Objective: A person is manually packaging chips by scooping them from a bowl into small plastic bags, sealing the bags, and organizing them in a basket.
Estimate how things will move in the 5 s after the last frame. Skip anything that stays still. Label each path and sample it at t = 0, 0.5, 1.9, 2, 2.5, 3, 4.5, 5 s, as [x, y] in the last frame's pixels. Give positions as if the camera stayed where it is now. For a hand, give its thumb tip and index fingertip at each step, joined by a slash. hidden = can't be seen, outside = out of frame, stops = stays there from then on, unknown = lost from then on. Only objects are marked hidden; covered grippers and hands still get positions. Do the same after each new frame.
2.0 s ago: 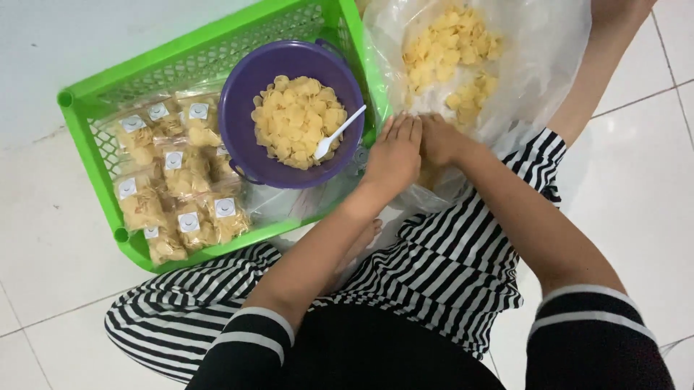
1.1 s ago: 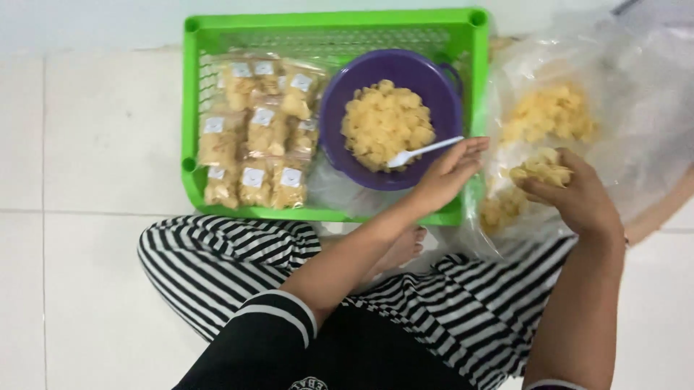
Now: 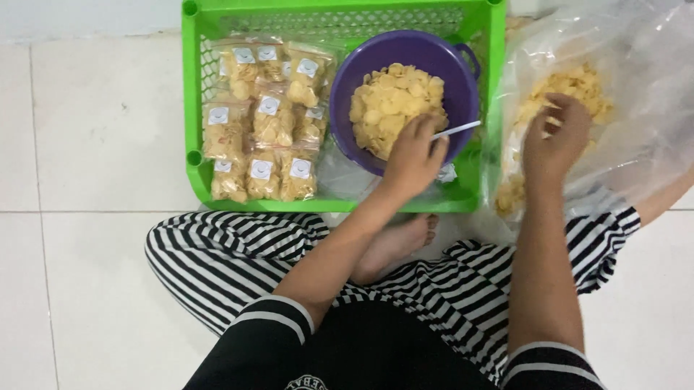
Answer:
handful of yellow chips: hidden hidden [568, 138] [529, 129] [400, 107] hidden hidden hidden
left hand: [445, 135]/[442, 118] [501, 181]/[504, 169] [501, 136]/[511, 123] [482, 121]/[488, 112] [379, 88]/[374, 83] [437, 116]/[433, 96] [492, 181]/[497, 162] [497, 178]/[498, 161]
right hand: [549, 113]/[548, 96] [514, 87]/[557, 61] [542, 142]/[554, 122] [512, 127]/[521, 111] [415, 95]/[417, 81] [573, 97]/[573, 85] [497, 102]/[507, 97] [514, 156]/[521, 129]

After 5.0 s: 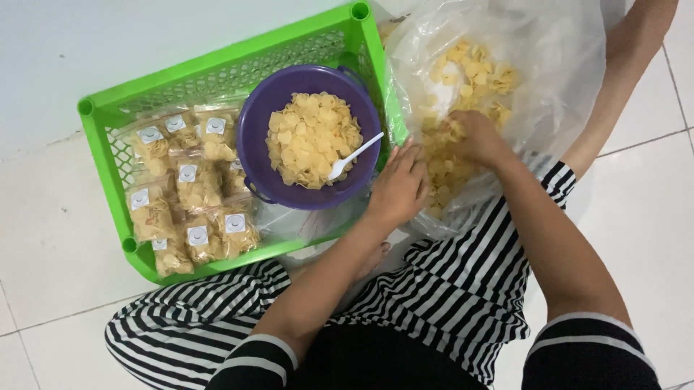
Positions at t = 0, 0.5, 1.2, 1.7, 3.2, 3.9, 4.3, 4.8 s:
handful of yellow chips: [450, 134] [437, 131] [317, 146] hidden hidden hidden hidden hidden
left hand: [428, 178]/[425, 161] [377, 145]/[385, 126] [275, 146]/[279, 131] [424, 167]/[426, 148] [294, 150]/[296, 133] [452, 173]/[447, 167] [448, 161]/[438, 152] [442, 167]/[446, 140]
right hand: [445, 150]/[445, 121] [414, 132]/[418, 110] [338, 118]/[329, 99] [420, 162]/[424, 126] [317, 135]/[314, 120] [447, 129]/[456, 95] [422, 199]/[425, 176] [426, 189]/[433, 156]

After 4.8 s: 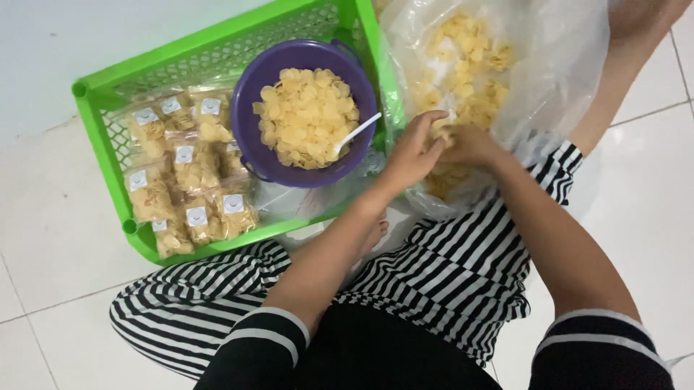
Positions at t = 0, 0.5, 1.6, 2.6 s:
handful of yellow chips: [445, 135] [360, 106] hidden hidden
left hand: [446, 140]/[450, 112] [337, 104]/[364, 100] [445, 171]/[452, 154] [434, 167]/[431, 178]
right hand: [430, 166]/[437, 133] [348, 110]/[352, 86] [441, 117]/[468, 79] [439, 173]/[438, 154]

